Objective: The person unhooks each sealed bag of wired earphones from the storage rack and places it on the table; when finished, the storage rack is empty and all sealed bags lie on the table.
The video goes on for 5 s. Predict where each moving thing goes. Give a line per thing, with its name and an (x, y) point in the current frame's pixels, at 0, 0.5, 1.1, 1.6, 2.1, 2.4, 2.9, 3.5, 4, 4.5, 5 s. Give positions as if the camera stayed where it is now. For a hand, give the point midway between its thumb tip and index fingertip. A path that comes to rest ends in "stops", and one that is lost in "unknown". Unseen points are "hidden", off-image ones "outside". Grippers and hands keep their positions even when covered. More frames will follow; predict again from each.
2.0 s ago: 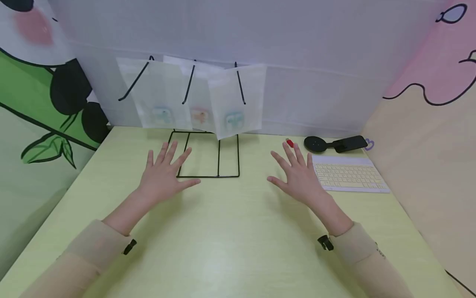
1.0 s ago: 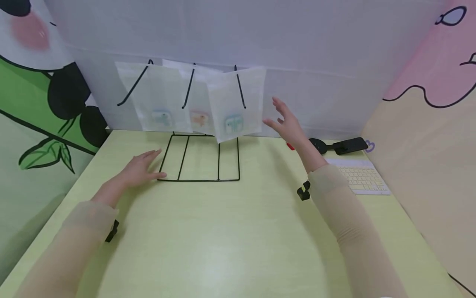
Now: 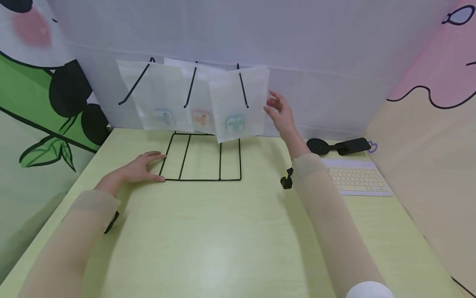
sealed white bag with light blue earphones: (239, 103) (240, 105) (240, 113) (242, 117) (243, 124) (246, 128) (248, 138) (258, 149) (278, 155) (296, 159) (290, 164)
right hand: (260, 99) (261, 103) (259, 106) (260, 108) (262, 116) (264, 119) (267, 126) (277, 135) (300, 140) (314, 138) (300, 142)

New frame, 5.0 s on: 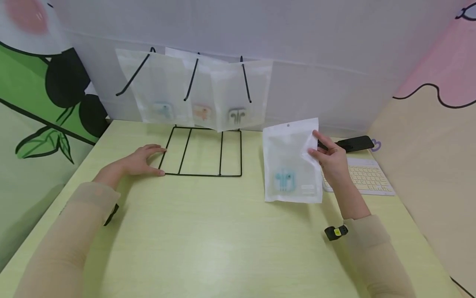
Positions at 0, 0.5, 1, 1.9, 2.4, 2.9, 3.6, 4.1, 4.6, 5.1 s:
sealed white bag with light blue earphones: (292, 161) (279, 156) (275, 156) stops
sealed white bag with black earphones: (240, 94) (240, 94) (240, 94) (240, 94) (240, 94) (240, 94) (240, 94) (240, 94) (241, 98) (242, 105)
right hand: (303, 139) (291, 139) (282, 146) (277, 152) (279, 154) (279, 142) (261, 108) (257, 100) (253, 104) (253, 105)

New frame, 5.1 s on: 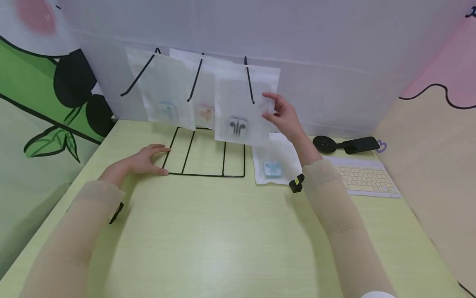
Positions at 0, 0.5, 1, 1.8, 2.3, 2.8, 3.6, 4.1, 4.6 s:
sealed white bag with black earphones: (245, 105) (249, 109) (254, 113) (256, 125) (258, 136) (261, 146) (269, 152) (295, 156) (322, 180)
right hand: (256, 105) (260, 107) (263, 110) (266, 120) (269, 131) (275, 141) (286, 149) (316, 155) (340, 175)

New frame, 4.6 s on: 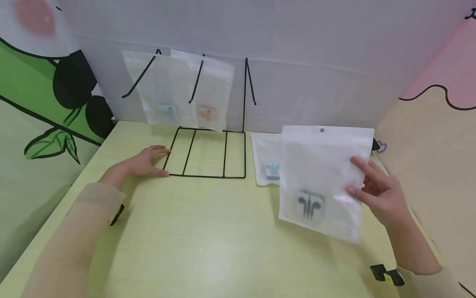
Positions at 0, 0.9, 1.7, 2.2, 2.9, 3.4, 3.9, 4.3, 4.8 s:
sealed white bag with black earphones: (324, 181) (311, 224) (300, 232) (296, 235) stops
right hand: (342, 176) (324, 208) (308, 217) (303, 222) (303, 218) (296, 193) (273, 155) (252, 130) (236, 111)

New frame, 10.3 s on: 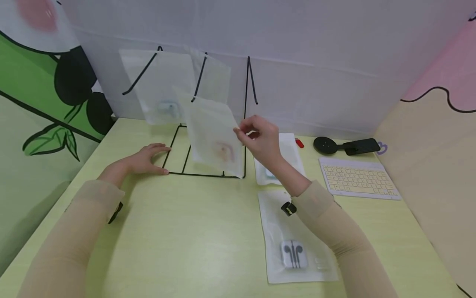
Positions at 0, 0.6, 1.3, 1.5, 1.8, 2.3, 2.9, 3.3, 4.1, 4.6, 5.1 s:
sealed white bag with pink earphones: (213, 135) (214, 137) (219, 135) (218, 135) (217, 135) (220, 137) (245, 146) (272, 151) (347, 172) (384, 192) (392, 218)
right hand: (231, 131) (234, 131) (239, 127) (238, 125) (237, 123) (240, 126) (266, 135) (297, 139) (377, 151) (414, 176) (412, 198)

